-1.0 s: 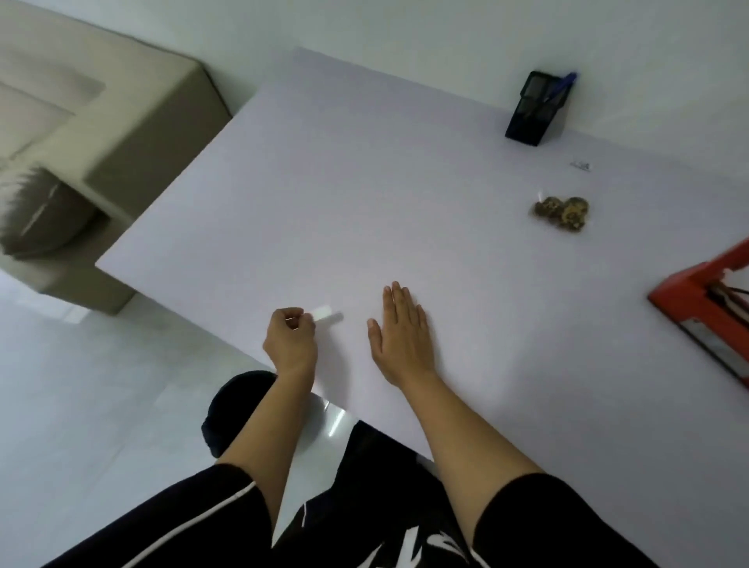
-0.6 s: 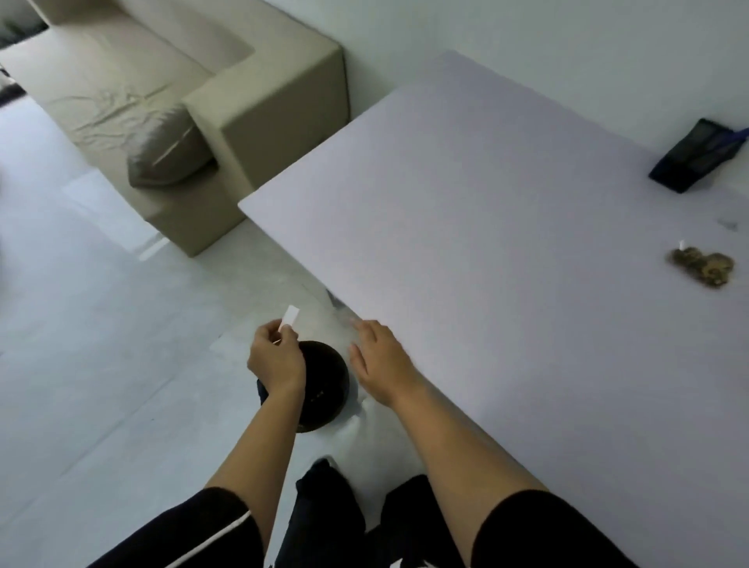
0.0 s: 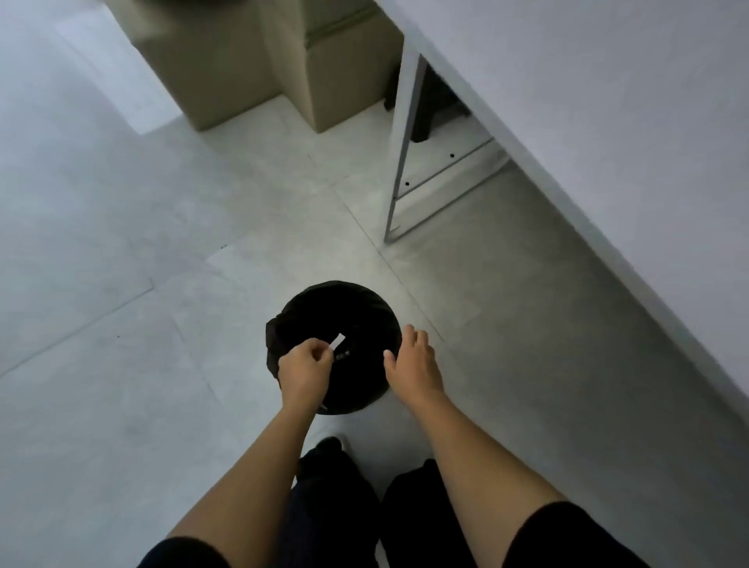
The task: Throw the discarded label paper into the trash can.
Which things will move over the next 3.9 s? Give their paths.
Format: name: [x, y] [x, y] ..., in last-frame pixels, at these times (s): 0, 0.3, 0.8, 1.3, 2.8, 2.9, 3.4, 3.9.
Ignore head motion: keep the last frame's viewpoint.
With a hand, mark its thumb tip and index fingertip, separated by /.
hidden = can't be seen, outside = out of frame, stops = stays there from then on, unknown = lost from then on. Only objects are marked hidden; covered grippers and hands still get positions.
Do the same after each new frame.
left hand: [324, 345]/[328, 348] [330, 351]/[332, 353] [322, 344]/[324, 352] [249, 247]/[261, 276] unknown
right hand: [387, 349]/[410, 326] [386, 353]/[409, 343] [383, 350]/[404, 342] [339, 267]/[369, 253] unknown

